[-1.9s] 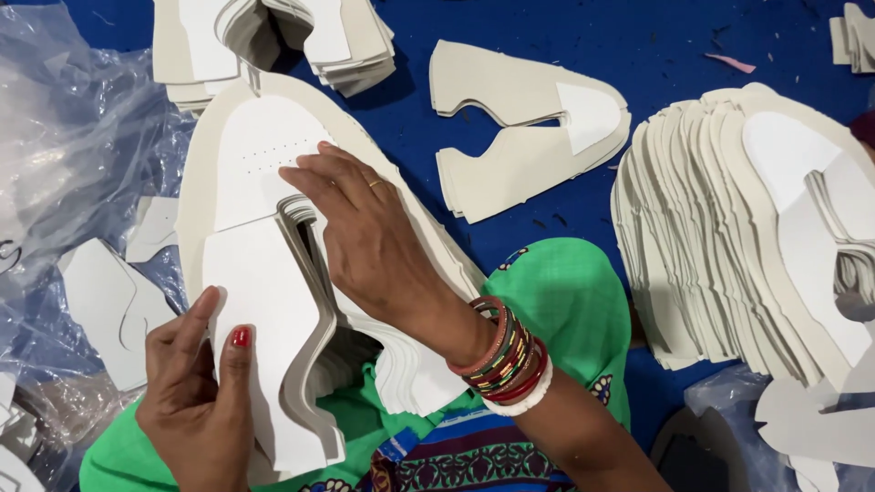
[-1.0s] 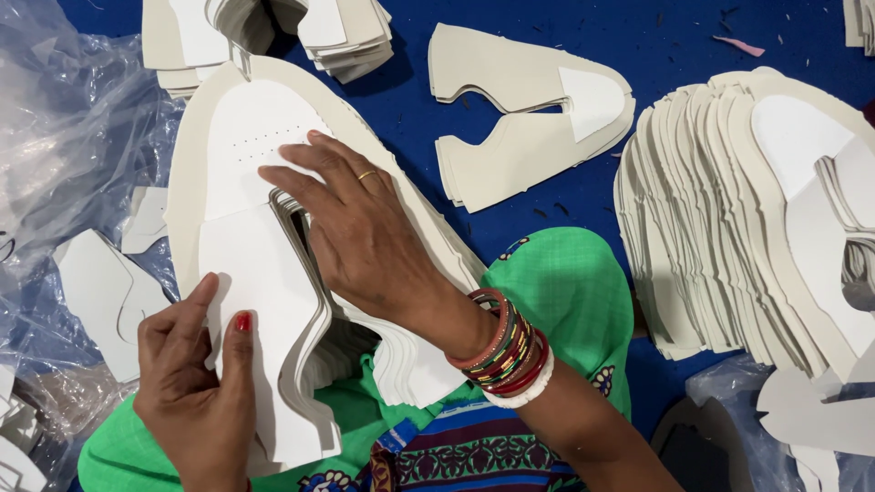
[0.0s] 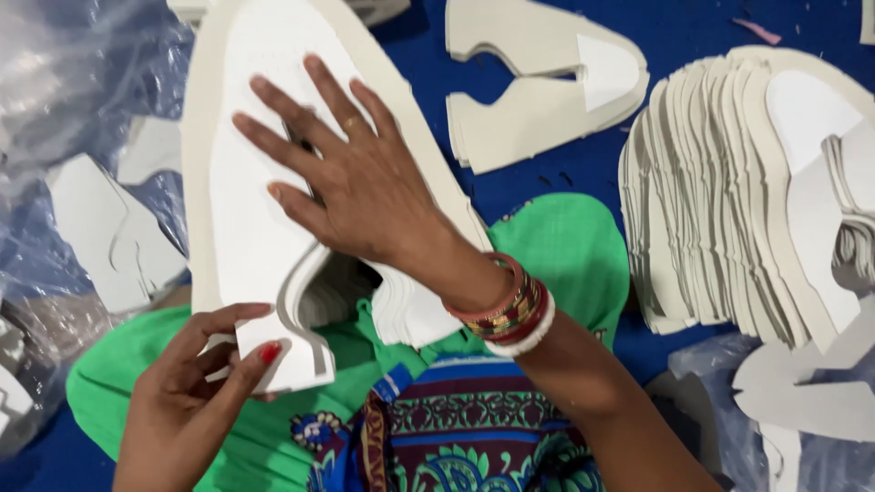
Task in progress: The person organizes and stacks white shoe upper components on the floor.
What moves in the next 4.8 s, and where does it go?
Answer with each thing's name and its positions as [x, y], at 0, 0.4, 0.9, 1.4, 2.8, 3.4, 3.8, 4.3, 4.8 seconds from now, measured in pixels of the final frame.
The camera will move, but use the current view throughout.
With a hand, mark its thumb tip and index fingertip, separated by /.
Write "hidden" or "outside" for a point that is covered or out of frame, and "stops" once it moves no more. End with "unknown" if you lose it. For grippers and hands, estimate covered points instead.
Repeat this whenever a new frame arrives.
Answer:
white side lining panel: [260, 239] [258, 234] [255, 231] [261, 232] [281, 208] [281, 208] [281, 208] hidden hidden
beige shoe upper with white toe patch: [558, 96] [558, 96] [558, 96] [558, 96] [566, 112] [574, 98] outside [338, 208] [323, 200]
left hand: [265, 345]/[257, 304] [261, 362]/[255, 332] [246, 363]/[241, 336] [270, 359]/[267, 343] [350, 253]/[302, 188] [378, 253]/[315, 176] [249, 268]/[199, 178] [99, 230]/[80, 210] [123, 228]/[99, 230]
right hand: [282, 189]/[242, 120] [282, 184]/[246, 119] [282, 182]/[245, 119] [285, 184]/[249, 121] [580, 115]/[633, 128] [620, 76]/[638, 77] unknown

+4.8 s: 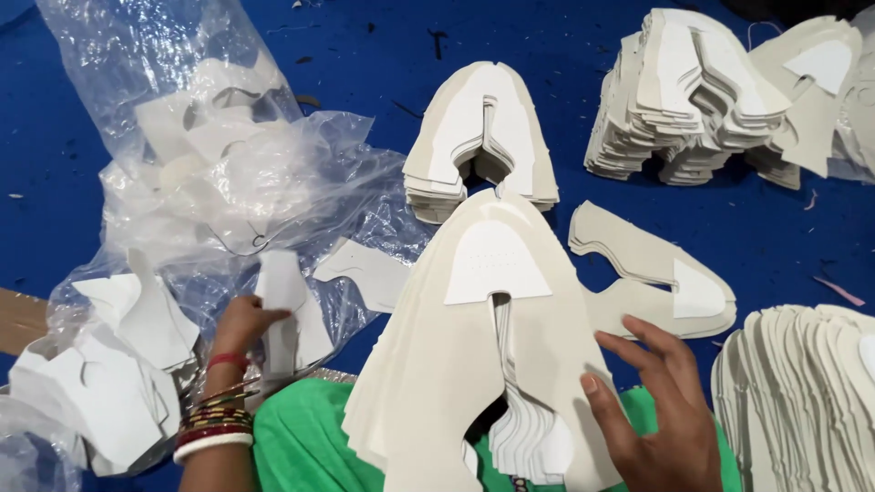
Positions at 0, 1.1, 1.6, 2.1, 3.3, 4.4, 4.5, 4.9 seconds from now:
beige shoe upper with white toe patch: [479, 335] [488, 263] stops
white side lining panel: [280, 307] [303, 257] [449, 177] [563, 369] [537, 367] [532, 361] [532, 360] [533, 353]
white side lining panel: hidden hidden [262, 333] hidden [353, 329] stops
left hand: [287, 316]/[265, 313] [317, 321]/[285, 252] [263, 354]/[267, 339] unknown
right hand: [588, 385]/[599, 344] [317, 285]/[291, 247] [463, 211]/[464, 150] [589, 360]/[588, 324] [556, 366]/[566, 337] [547, 355]/[561, 328] [545, 351]/[559, 326] [536, 362]/[565, 299]

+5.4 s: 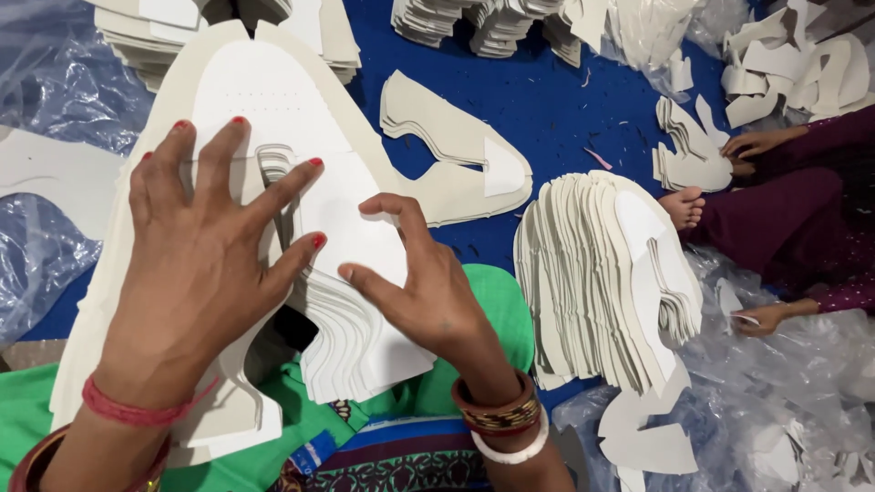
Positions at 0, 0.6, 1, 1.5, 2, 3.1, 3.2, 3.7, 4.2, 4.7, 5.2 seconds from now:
white side lining panel: [353, 253] [363, 248] [359, 249] [482, 296] stops
white side lining panel: outside outside outside outside outside outside outside [157, 274] [236, 268] [248, 263] [251, 268]
left hand: [312, 237]/[313, 165] [310, 229]/[310, 162] [312, 230]/[312, 163] [257, 209]/[240, 111] outside unknown
right hand: [350, 268]/[367, 212] [413, 344]/[405, 314] [391, 337]/[403, 313] [347, 261]/[344, 172] [323, 241]/[338, 155] outside/[139, 256] outside/[11, 398] [382, 249]/[361, 136] [339, 190]/[338, 123] [342, 186]/[342, 120] [355, 183]/[347, 113]

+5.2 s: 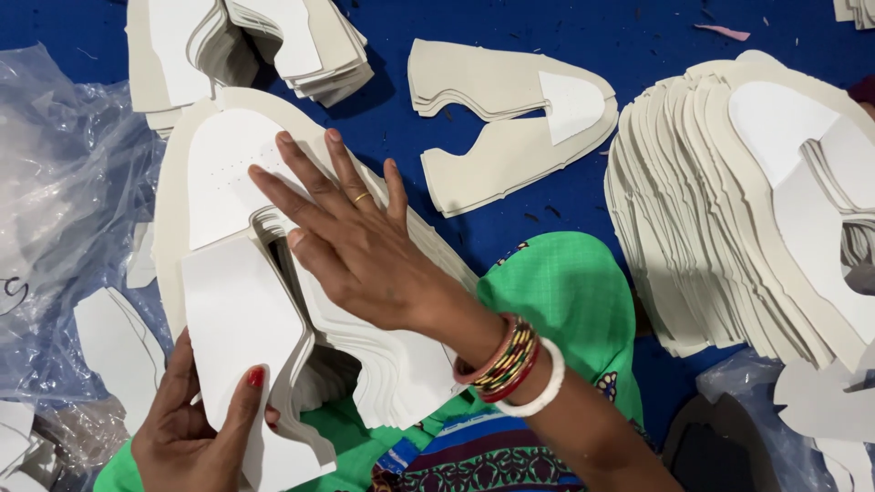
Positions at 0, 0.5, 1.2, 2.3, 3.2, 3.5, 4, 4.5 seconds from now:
white side lining panel: [249, 339] [252, 338] [251, 338] [262, 333] [250, 340] [257, 361] [302, 419] [252, 344]
left hand: [258, 378]/[200, 326] [257, 372]/[208, 321] [239, 363]/[202, 319] [251, 339]/[208, 306] [242, 372]/[183, 323] [256, 402]/[199, 394] [233, 429]/[190, 392] [229, 371]/[199, 333]
right hand: [301, 235]/[264, 172] [274, 290]/[220, 249] [300, 256]/[246, 220] [303, 257]/[245, 224] [307, 231]/[246, 190] [291, 233]/[249, 193] [273, 219]/[271, 160] [270, 215]/[269, 155]

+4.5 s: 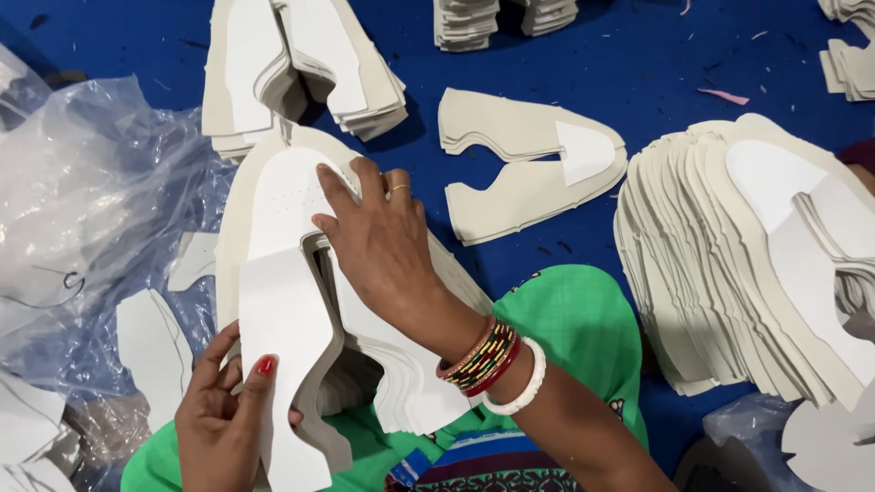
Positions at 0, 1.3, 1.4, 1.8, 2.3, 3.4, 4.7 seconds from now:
white side lining panel: [287, 342] [266, 358] [259, 359] [253, 369] [280, 368] [223, 372] [223, 372]
left hand: [267, 363]/[241, 328] [273, 369]/[245, 328] [274, 367]/[247, 327] [275, 368]/[243, 327] [292, 472]/[245, 403] [342, 368]/[266, 321] [316, 318]/[282, 248]
right hand: [320, 223]/[324, 171] [299, 311]/[264, 266] [297, 310]/[266, 263] [309, 302]/[242, 262] [313, 299]/[264, 260] [292, 300]/[239, 257] [271, 293]/[279, 199]

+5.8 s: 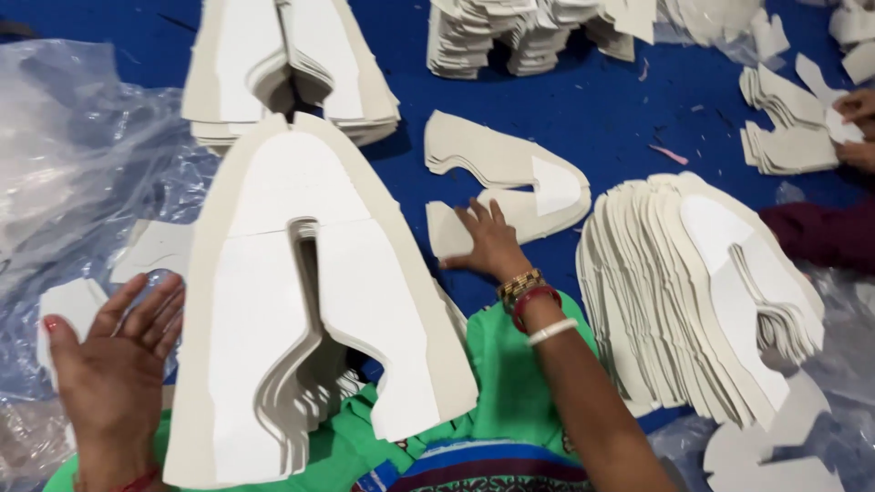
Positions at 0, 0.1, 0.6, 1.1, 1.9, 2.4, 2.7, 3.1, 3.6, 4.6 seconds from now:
beige shoe upper with white toe patch: [301, 209] [301, 209] [301, 209] [301, 209] [301, 209] [301, 209] [297, 205] [256, 229] outside outside
white side lining panel: [372, 307] [372, 307] [372, 307] [372, 307] [372, 307] [373, 308] [368, 300] [352, 343] outside outside
white side lining panel: [260, 328] [260, 328] [260, 328] [260, 328] [260, 328] [264, 315] [261, 310] [205, 335] outside outside
beige shoe upper with white toe patch: [517, 200] [516, 199] [567, 120] [601, 62] [533, 228] stops
stack of beige and white shoe uppers: [317, 301] [317, 301] [317, 301] [317, 301] [317, 301] [337, 296] [332, 290] [326, 277] outside outside
left hand: [46, 316]/[146, 280] [44, 311]/[142, 279] [46, 329]/[88, 285] [214, 290]/[210, 279] [256, 311]/[230, 306] [228, 322]/[225, 329] [225, 318]/[224, 329] unknown
right hand: [442, 263]/[459, 202] [452, 272]/[459, 214] [618, 38]/[611, 28] [795, 113]/[776, 95] [492, 261]/[512, 292] [404, 281]/[418, 262] [399, 293]/[419, 249] [402, 389]/[410, 238] outside [553, 256]/[574, 272]

